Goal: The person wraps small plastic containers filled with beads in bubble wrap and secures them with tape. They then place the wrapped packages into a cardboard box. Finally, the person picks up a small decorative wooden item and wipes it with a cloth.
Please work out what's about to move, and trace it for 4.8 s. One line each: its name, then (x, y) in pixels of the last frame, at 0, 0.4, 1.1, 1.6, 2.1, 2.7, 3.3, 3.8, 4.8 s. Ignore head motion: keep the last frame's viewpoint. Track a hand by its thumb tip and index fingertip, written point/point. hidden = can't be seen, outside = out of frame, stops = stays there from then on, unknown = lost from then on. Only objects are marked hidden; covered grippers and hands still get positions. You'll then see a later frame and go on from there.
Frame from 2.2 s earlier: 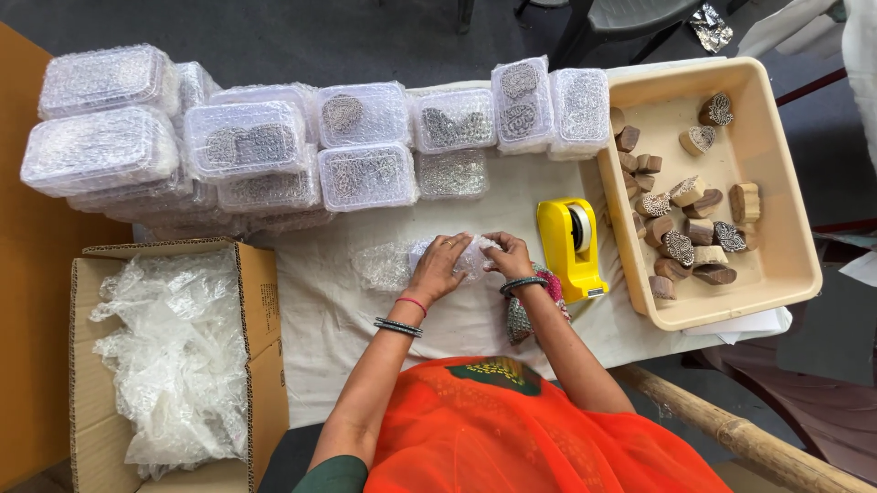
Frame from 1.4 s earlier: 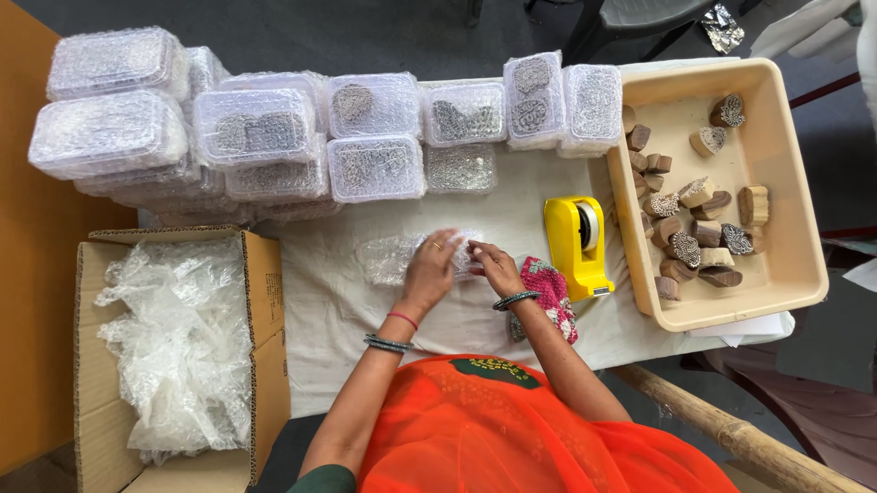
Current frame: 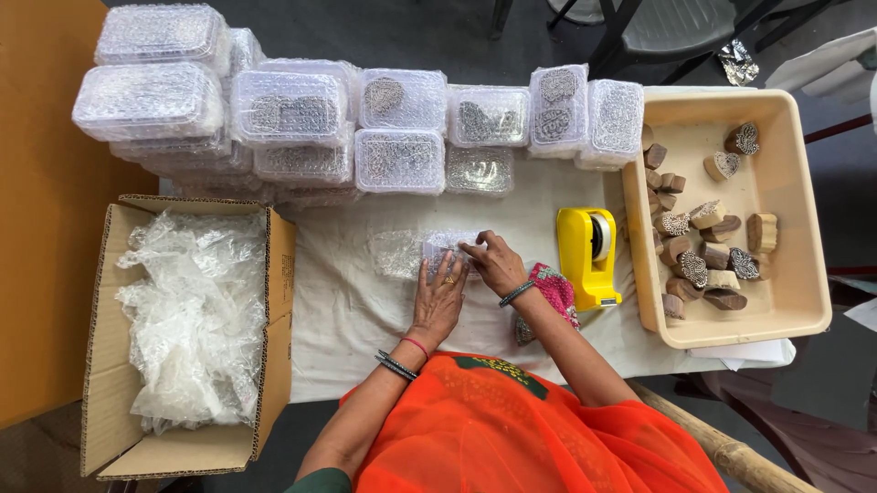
left hand: (461, 295)/(464, 263) (442, 294)/(439, 270) (417, 267)/(420, 254) (424, 259)/(424, 238) (422, 269)/(421, 263) (421, 257)/(420, 254) (416, 255)/(415, 247) (414, 255)/(409, 247) (427, 250)/(428, 249)

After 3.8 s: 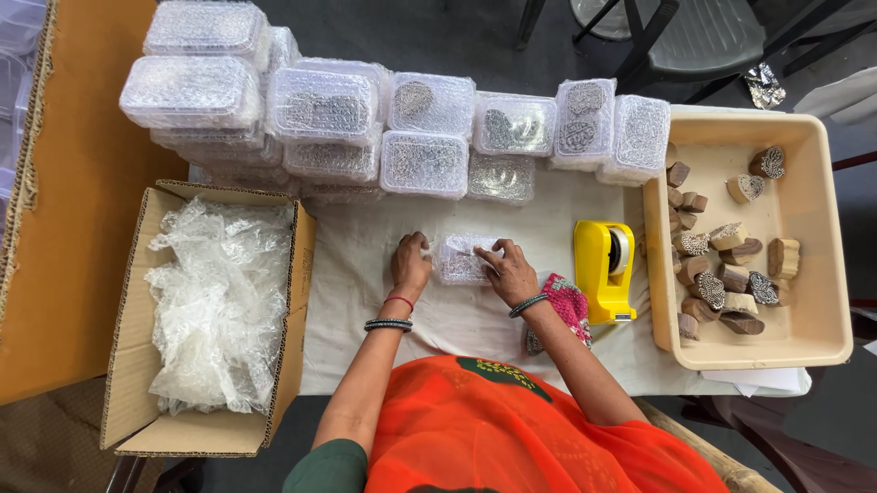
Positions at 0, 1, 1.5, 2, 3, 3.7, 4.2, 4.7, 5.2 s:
left hand: (429, 256)/(424, 247) (443, 251)/(445, 250) (445, 267)/(444, 253) (446, 257)/(451, 253) (469, 293)/(468, 264) (432, 288)/(435, 270) (418, 245)/(384, 251) (413, 254)/(402, 247) (422, 255)/(420, 243)

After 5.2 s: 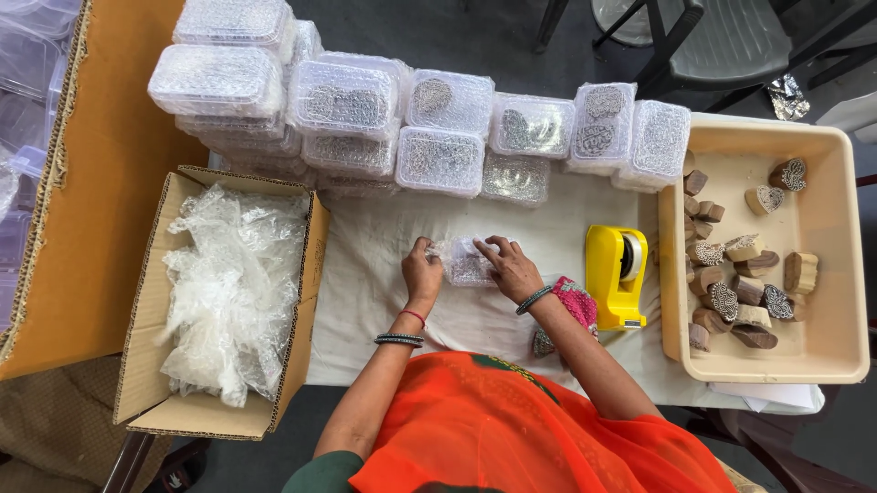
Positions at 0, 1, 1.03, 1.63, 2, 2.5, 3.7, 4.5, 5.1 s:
left hand: (433, 255)/(431, 243) (454, 252)/(450, 244) (456, 253)/(454, 246) (479, 276)/(473, 252) (434, 262)/(440, 248) (467, 270)/(474, 253) (472, 273)/(481, 255) stops
right hand: (493, 274)/(476, 243) (491, 263)/(461, 253) (492, 264)/(463, 254) (492, 272)/(474, 247) (493, 274)/(478, 251) (494, 276)/(479, 254) (492, 280)/(483, 256) (482, 272)/(488, 269) (484, 277)/(487, 250)

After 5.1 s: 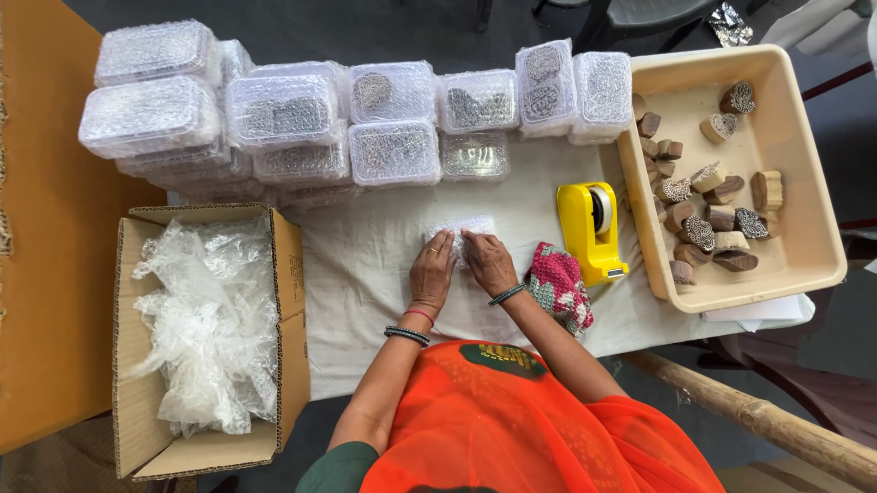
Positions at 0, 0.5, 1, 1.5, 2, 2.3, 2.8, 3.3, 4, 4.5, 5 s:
strip of clear tape: hidden hidden hidden hidden (606, 240) (611, 259) (554, 256) (492, 252) (469, 242) (456, 236) (468, 234)
right hand: (467, 256)/(464, 229) (465, 255)/(464, 223) (488, 241)/(494, 213) (633, 253)/(636, 248) (611, 250)/(612, 252) (621, 278)/(621, 284) (609, 283)/(611, 290) (491, 247)/(498, 252) (460, 231)/(462, 226) (456, 235)/(462, 227) (477, 238)/(505, 221)

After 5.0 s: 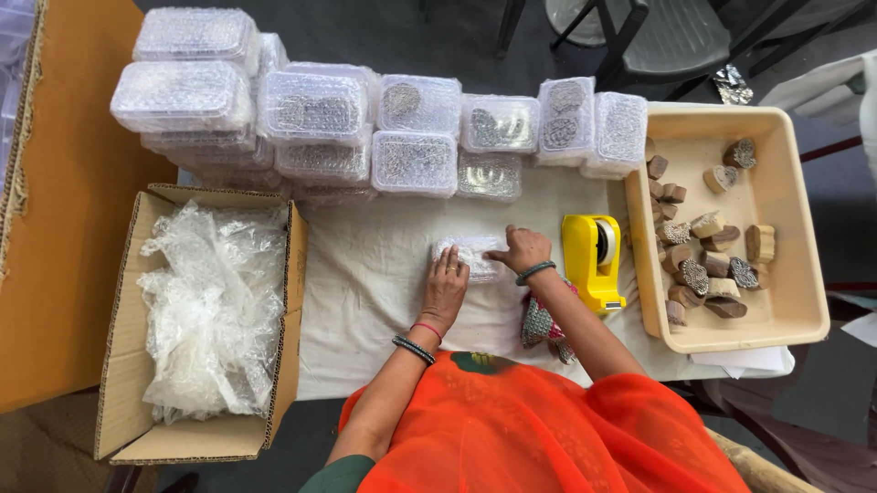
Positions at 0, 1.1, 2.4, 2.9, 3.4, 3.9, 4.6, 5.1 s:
strip of clear tape: hidden hidden (613, 272) (611, 307) (546, 286) (474, 263) (470, 263) hidden
left hand: (461, 276)/(460, 263) (461, 275)/(462, 271) (451, 290)/(463, 269) (452, 290)/(462, 268) (470, 300)/(464, 268) (462, 297)/(466, 270) stops
right hand: (483, 258)/(511, 245) (624, 289)/(625, 285) (620, 286)/(621, 291) (614, 316)/(613, 322) (625, 329)/(633, 333) (476, 264)/(481, 263) (471, 263)/(486, 255) (513, 277)/(531, 275)

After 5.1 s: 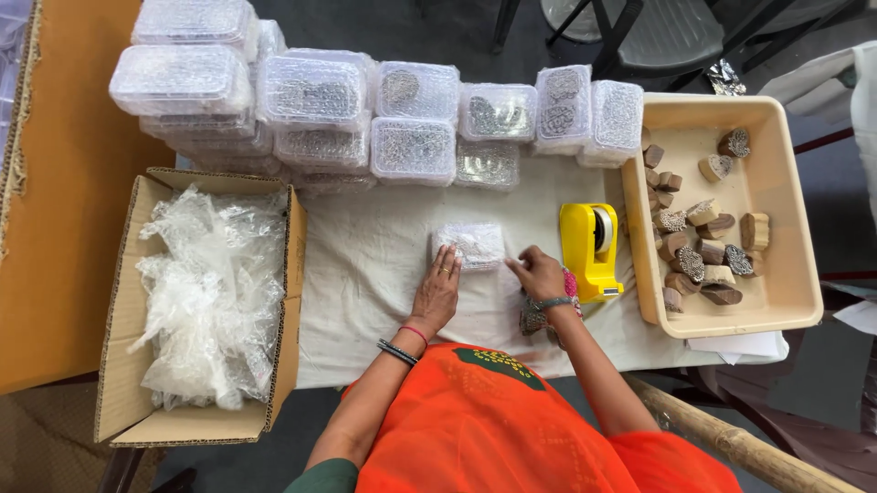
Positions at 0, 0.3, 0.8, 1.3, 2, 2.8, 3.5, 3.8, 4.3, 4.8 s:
strip of clear tape: hidden hidden hidden (612, 265) (608, 296) (468, 246) (466, 243) hidden hidden hidden
left hand: (448, 283)/(457, 256) (457, 288)/(457, 259) (443, 276)/(441, 256) (437, 275)/(433, 255) (417, 278)/(412, 258) (422, 285)/(418, 262) (420, 285)/(417, 261) (424, 277)/(418, 256) (410, 236)/(423, 237) (426, 253)/(410, 231)
right hand: (506, 261)/(523, 260) (622, 267)/(627, 271) (603, 273)/(602, 279) (621, 279)/(621, 288) (604, 297)/(605, 301) (468, 244)/(475, 245) (470, 244)/(503, 240) (513, 235)/(522, 238) (500, 259)/(502, 245) (479, 272)/(497, 233)

